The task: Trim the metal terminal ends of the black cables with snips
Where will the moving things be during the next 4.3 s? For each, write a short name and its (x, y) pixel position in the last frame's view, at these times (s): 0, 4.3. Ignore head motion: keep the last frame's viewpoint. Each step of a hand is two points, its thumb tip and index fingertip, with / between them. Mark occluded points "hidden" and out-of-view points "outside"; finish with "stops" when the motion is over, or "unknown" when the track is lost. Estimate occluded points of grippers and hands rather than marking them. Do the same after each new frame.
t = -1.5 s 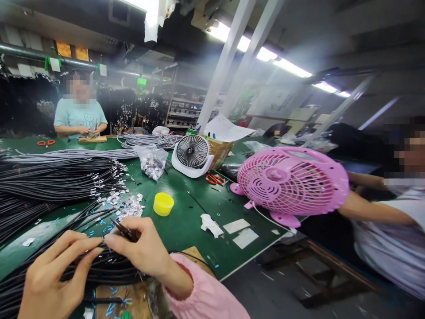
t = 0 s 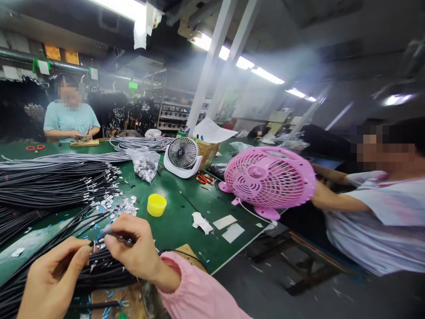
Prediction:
small snips: (124, 238) (114, 218)
right hand: (104, 237)/(107, 251) (83, 229)/(100, 236)

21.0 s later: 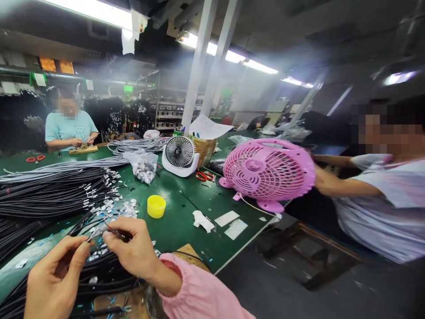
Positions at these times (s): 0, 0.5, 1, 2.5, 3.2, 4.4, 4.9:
small snips: (120, 234) (116, 241) (116, 244) (123, 195) (119, 236) (126, 239) (127, 243)
black cable: hidden hidden hidden (71, 233) (83, 251) (89, 252) (89, 255)
right hand: (99, 239)/(103, 246) (95, 241)/(92, 250) (98, 235)/(97, 253) (120, 197)/(110, 196) (99, 238)/(99, 241) (103, 238)/(99, 242) (105, 244)/(100, 247)

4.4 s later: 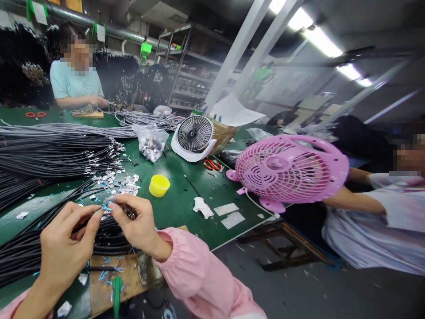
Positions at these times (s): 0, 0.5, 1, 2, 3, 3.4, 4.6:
small snips: (126, 210) (127, 214) (125, 212) (129, 210) (121, 218) (122, 218) (125, 218)
black cable: (88, 217) (87, 220) (90, 219) (88, 222) (79, 224) (80, 225) (82, 227)
left hand: (100, 209)/(103, 211) (100, 210)/(102, 213) (101, 212)/(104, 210) (101, 214)/(102, 217) (93, 222)/(94, 218) (93, 220)/(95, 218) (91, 218)/(90, 240)
right hand: (102, 207)/(99, 209) (104, 211)/(99, 213) (107, 212)/(101, 210) (109, 211)/(104, 213) (103, 218)/(100, 219) (102, 219)/(101, 223) (103, 219)/(105, 224)

